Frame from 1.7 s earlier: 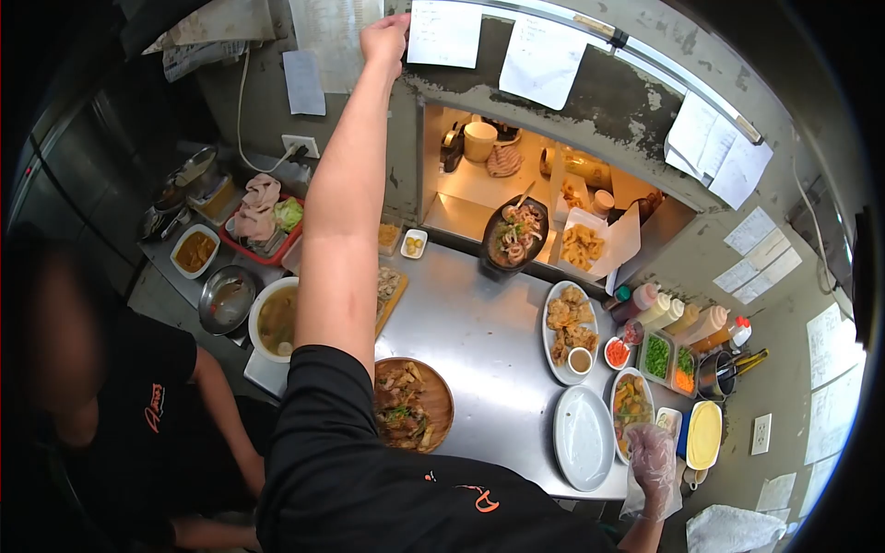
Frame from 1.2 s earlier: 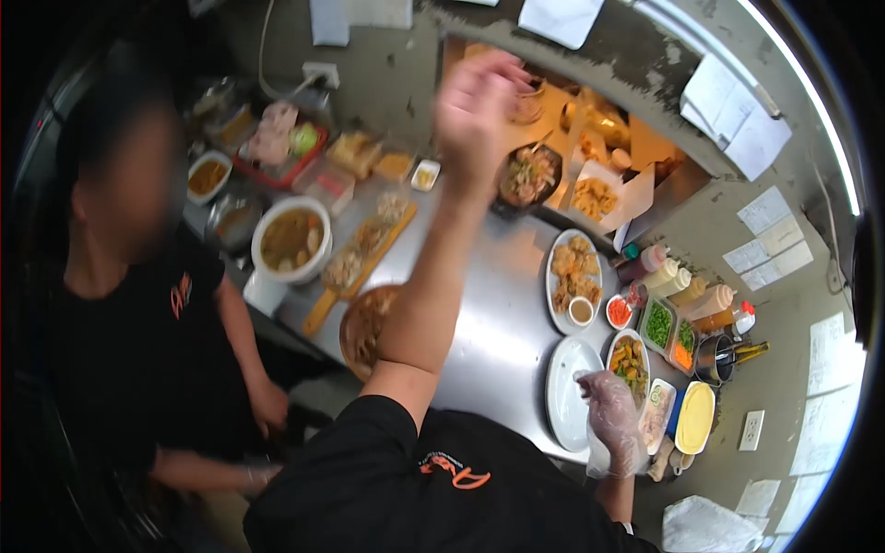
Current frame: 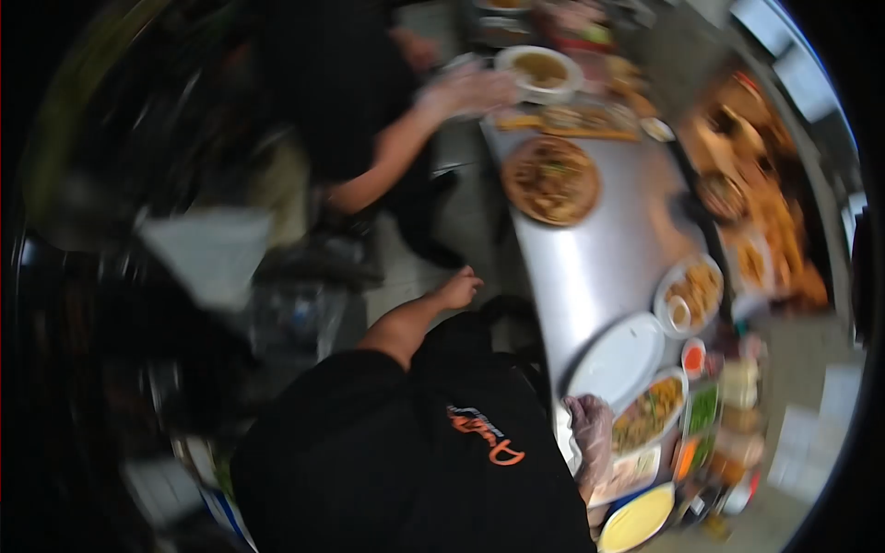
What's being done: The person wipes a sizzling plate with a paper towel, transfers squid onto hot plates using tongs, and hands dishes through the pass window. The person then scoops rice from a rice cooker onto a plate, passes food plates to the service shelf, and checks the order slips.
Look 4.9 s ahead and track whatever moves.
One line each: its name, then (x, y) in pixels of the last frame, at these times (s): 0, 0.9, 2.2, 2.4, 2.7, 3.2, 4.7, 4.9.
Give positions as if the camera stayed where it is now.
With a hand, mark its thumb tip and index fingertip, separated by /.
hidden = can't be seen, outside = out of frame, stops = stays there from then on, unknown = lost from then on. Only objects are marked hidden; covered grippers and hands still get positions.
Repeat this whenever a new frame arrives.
round wooden plate of meat: (550, 181) (550, 181) (569, 210) (583, 219) (606, 215) (606, 215) (579, 221) (583, 221)
left hand: (474, 290)/(481, 284) (452, 287)/(451, 289) (530, 182)/(526, 184) (543, 185)/(540, 183) (698, 108)/(685, 120) (632, 140)/(639, 142) (547, 197)/(539, 198) (554, 194)/(546, 194)
right hand: (569, 401)/(571, 409) (579, 218)/(565, 224) (597, 319)/(585, 328) (614, 311)/(604, 314) (640, 263)/(639, 278) (586, 465)/(582, 460) (597, 456)/(601, 450) (608, 455)/(613, 450)

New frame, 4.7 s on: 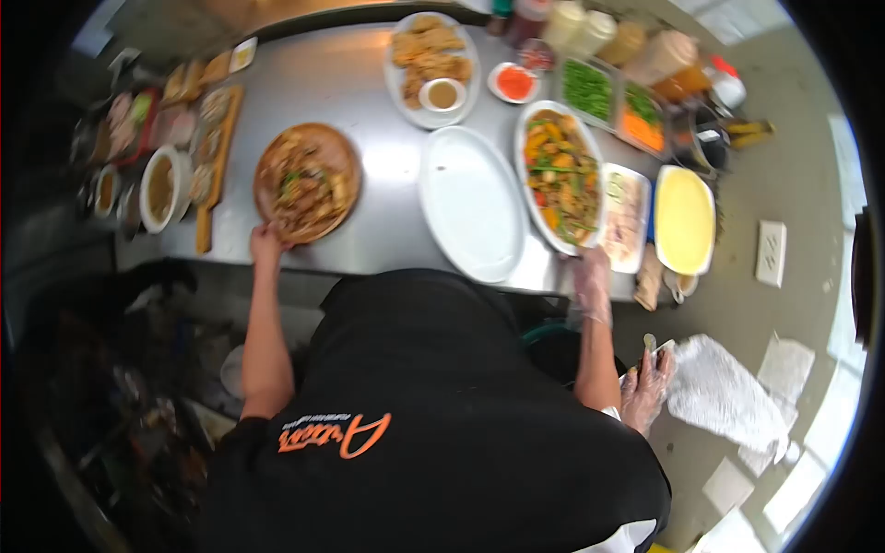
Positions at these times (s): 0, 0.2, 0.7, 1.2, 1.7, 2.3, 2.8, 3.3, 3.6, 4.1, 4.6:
round wooden plate of meat: (307, 182) (306, 180) (280, 192) (257, 199) stops
white oval plate of vegetables: (560, 177) (559, 173) (449, 158) (332, 100) (301, 95) stops
small metal tongs: hidden hidden hidden (189, 68) (189, 68) hidden hidden hidden (156, 70) (162, 74) hidden
left hand: (272, 221)/(273, 226) (269, 214)/(269, 218) (234, 196)/(233, 196) (137, 141)/(139, 141) (116, 160)/(116, 155) (126, 153)/(119, 150) (128, 157)/(118, 148) (99, 134)/(98, 135) (97, 129)/(95, 129) (114, 152)/(116, 154) (125, 152)/(119, 145)
right hand: (576, 251)/(573, 241) (580, 243)/(578, 230) (483, 236)/(484, 218) (346, 143)/(352, 137) (185, 58)/(178, 48) (148, 76)/(146, 71) (151, 77)/(150, 74) (138, 73)/(144, 69) (143, 65)/(141, 57) (146, 76)/(143, 67) (156, 71)/(153, 68)

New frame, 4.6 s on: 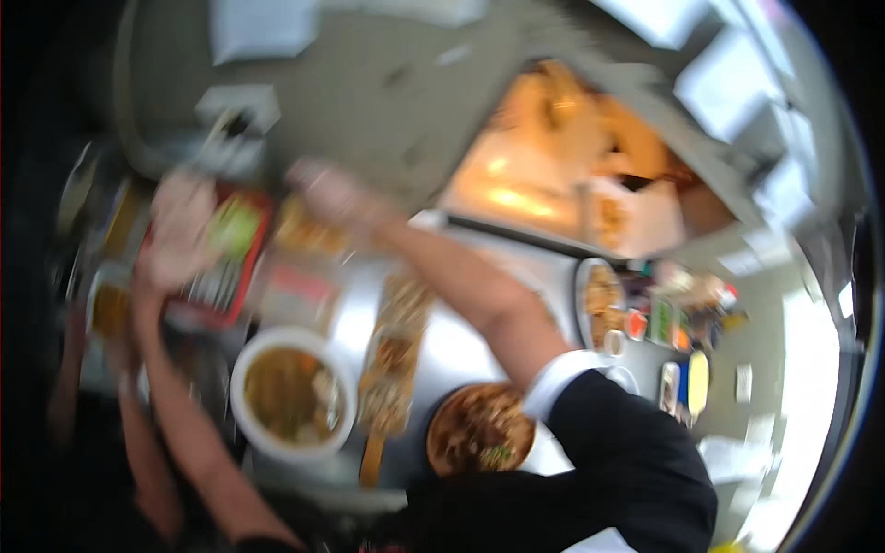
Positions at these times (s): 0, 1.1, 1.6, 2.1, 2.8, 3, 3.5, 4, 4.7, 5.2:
round wooden plate of meat: (480, 431) (480, 431) (480, 431) (480, 431) (480, 431) (480, 431) (480, 431) (480, 431) (480, 431) (461, 425)
small metal sauce cup: hidden hidden hidden (136, 265) (304, 202) (296, 210) (345, 250) (411, 225) (528, 427) (508, 429)
small metal tongs: hidden (315, 192) (326, 194) (338, 195) (310, 183) (344, 178) hidden hidden hidden hidden
left hand: (163, 270)/(150, 249) (159, 274)/(157, 267) (157, 271)/(155, 275) (130, 277)/(130, 289) (287, 214)/(292, 223) (278, 223)/(283, 231) (327, 253)/(322, 266) (401, 231)/(399, 244) (471, 429)/(456, 431) (423, 447)/(421, 450)
right hand: (305, 185)/(296, 174) (307, 189)/(307, 170) (311, 204)/(308, 182) (340, 177)/(338, 165) (321, 158)/(328, 135) (347, 163)/(357, 148) (355, 244)/(344, 234) (466, 224)/(458, 206) (554, 421)/(554, 422) (551, 423)/(545, 410)

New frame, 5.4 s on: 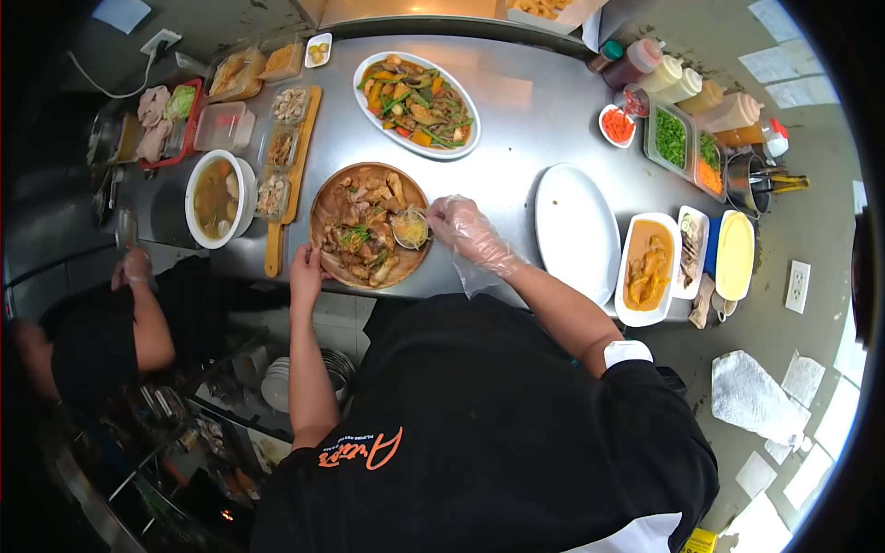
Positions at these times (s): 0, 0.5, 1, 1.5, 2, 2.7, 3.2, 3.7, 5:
white oval plate of vegetables: (416, 105) (415, 103) (420, 105) (421, 104) (421, 104) (418, 102) (420, 100) (403, 46) hidden
left hand: (316, 247)/(318, 246) (320, 251)/(321, 256) (312, 245)/(311, 242) (324, 258)/(320, 249) (311, 202)/(312, 203) (368, 98)/(377, 114) (368, 100)/(375, 116) (350, 49)/(358, 63) (323, 8)/(325, 12)
right hand: (432, 222)/(431, 217) (465, 133)/(466, 136) (475, 141)/(471, 144) (445, 229)/(438, 209) (460, 105)/(454, 95) (455, 62)/(452, 51) (485, 129)/(478, 132) (479, 76)/(473, 70) outside

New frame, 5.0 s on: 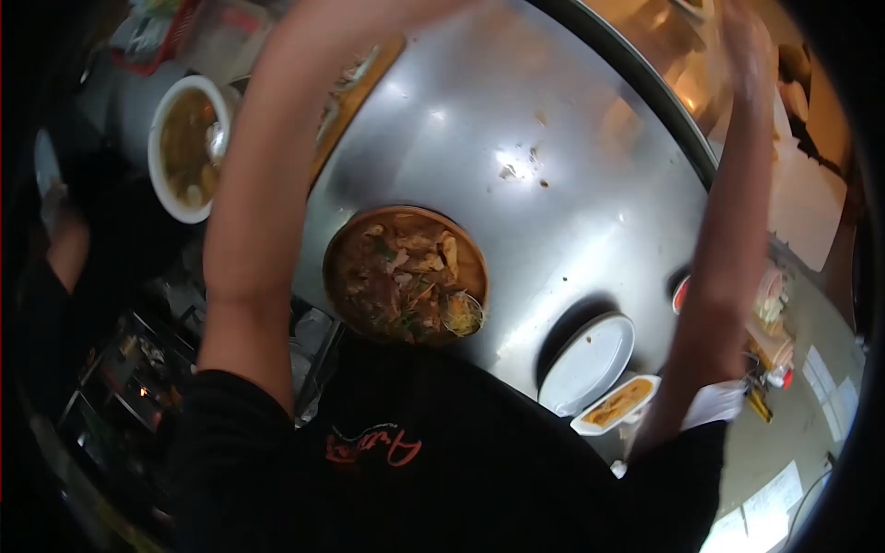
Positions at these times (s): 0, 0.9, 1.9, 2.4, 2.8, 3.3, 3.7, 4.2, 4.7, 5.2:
round wooden plate of meat: (405, 278) (472, 240) (637, 19) stops
white rectangular dish of sliced pork and cucumber: (655, 397) (655, 397) (655, 397) (655, 397) (655, 397) (651, 391) (633, 416) (622, 458) (684, 395) (706, 367)
left hand: outside (376, 241)/(370, 213) outside (512, 279)/(518, 272) (589, 343)/(596, 335) (673, 370)/(674, 354) (653, 395)/(653, 388) (643, 439)/(642, 432) (695, 372)/(691, 365) (707, 337)/(698, 330)
right hand: outside (600, 313)/(580, 253) (683, 124)/(688, 116) (488, 427)/(489, 414) (623, 458)/(619, 450) (634, 418)/(634, 411) (620, 438)/(621, 431) (613, 476)/(610, 471) (704, 409)/(710, 400) (742, 360)/(746, 353)

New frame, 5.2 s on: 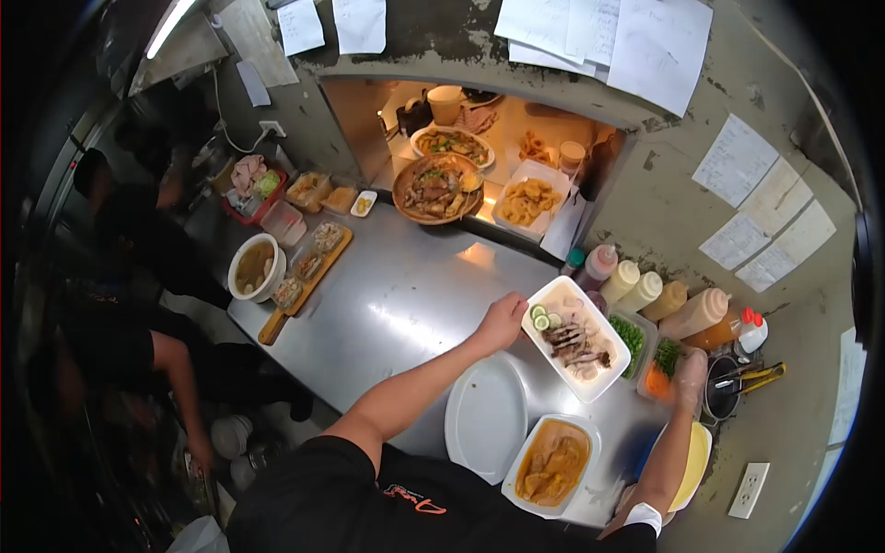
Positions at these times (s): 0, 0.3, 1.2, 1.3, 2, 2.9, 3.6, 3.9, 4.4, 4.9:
white rectangular dish of sliced pork and cucumber: (574, 339) (581, 339) (580, 338) (572, 337) (591, 350) (439, 341) (462, 327) (409, 307) (315, 310) (315, 310)
left hand: (527, 300)/(528, 308) (531, 307)/(526, 309) (533, 298)/(537, 303) (525, 297)/(529, 304) (551, 307)/(555, 315) (384, 321)/(390, 323) (408, 309)/(416, 313) (361, 297)/(368, 300) (323, 347)/(337, 342) (241, 512)/(268, 529)
right hand: (685, 356)/(685, 349) (703, 340)/(699, 344) (666, 329)/(664, 321) (683, 353)/(681, 349) (631, 352)/(631, 342) (572, 333)/(573, 333) (489, 308)/(485, 296) (475, 426)/(473, 422) (371, 455)/(372, 449) (372, 508)/(380, 511)

